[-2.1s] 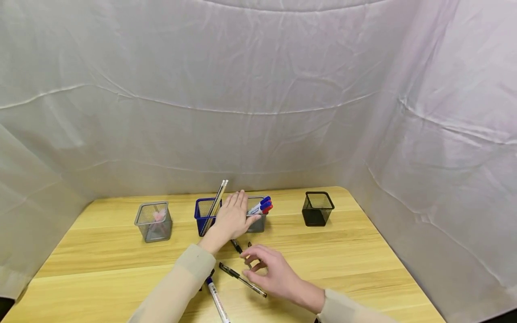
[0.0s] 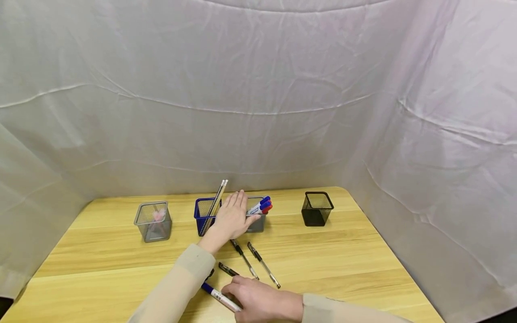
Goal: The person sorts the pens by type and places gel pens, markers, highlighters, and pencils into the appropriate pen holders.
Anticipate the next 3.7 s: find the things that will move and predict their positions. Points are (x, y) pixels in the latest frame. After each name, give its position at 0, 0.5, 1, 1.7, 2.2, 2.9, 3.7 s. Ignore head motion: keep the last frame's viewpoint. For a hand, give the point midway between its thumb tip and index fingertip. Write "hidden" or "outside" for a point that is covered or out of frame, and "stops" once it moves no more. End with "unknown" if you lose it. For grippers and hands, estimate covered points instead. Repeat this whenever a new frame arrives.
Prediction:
white marker with blue cap: (221, 298) (229, 298) (241, 286) (261, 251) (271, 227) (281, 197) (272, 187)
right hand: (229, 304) (238, 304) (250, 293) (261, 255) (269, 227) (281, 197) (273, 185)

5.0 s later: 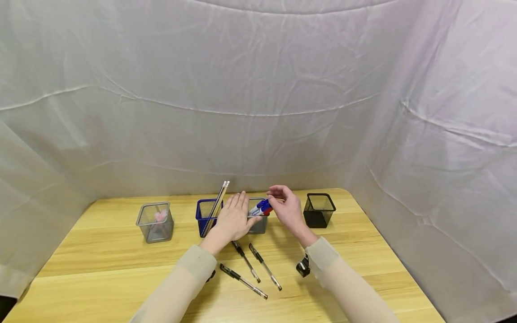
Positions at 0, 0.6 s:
right hand: (271, 193) (288, 188)

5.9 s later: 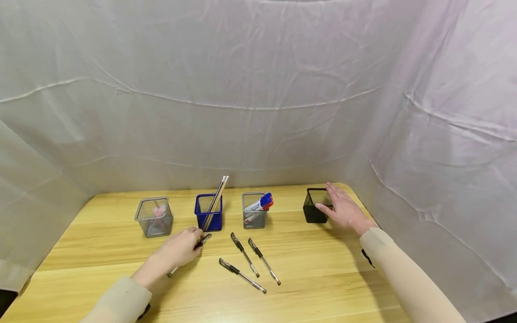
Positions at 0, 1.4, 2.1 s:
black-capped clear gel pen: (189, 256) (205, 239) (236, 225)
left hand: (203, 243) (216, 228) (242, 213)

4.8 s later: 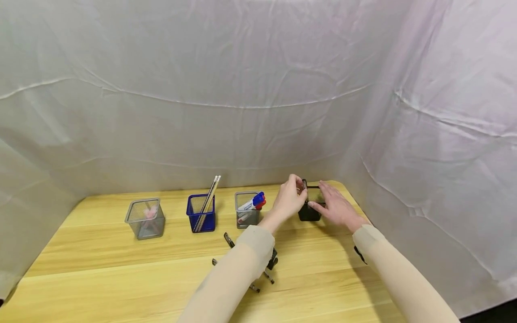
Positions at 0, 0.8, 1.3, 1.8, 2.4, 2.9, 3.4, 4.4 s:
black-capped clear gel pen: (254, 288) (254, 288) (254, 288) (254, 288) (254, 288) (254, 288) (254, 288) (236, 275)
left hand: (306, 186) (307, 191) (310, 186) (305, 185) (273, 197) (249, 219) (237, 244) (227, 272)

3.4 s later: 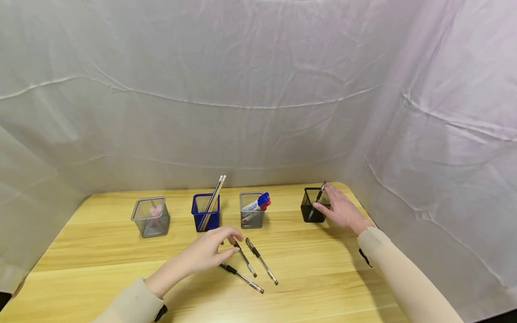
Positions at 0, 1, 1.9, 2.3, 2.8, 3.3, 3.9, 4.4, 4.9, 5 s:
black-capped clear gel pen: (240, 276) (241, 275) (242, 274) (244, 271) (253, 266) (275, 248) (296, 212) (303, 189) (308, 185) (308, 187)
left hand: (242, 244) (232, 272) (234, 269) (238, 261) (254, 249) (273, 231) (293, 198) (298, 174) (303, 170) (304, 171)

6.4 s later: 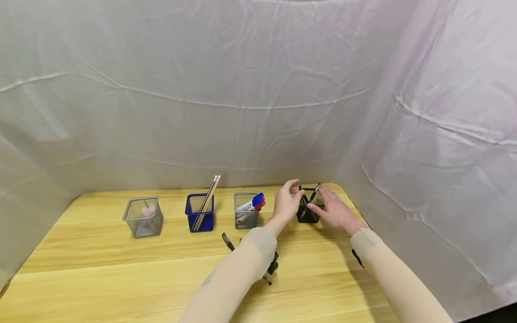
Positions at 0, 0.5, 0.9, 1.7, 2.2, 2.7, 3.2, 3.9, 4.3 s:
black-capped clear gel pen: (228, 241) (228, 241) (228, 241) (228, 241) (228, 241) (228, 241) (228, 241) (237, 257) (236, 258)
left hand: (304, 184) (308, 179) (307, 178) (280, 192) (262, 202) (247, 218) (238, 233) (235, 246) (236, 251)

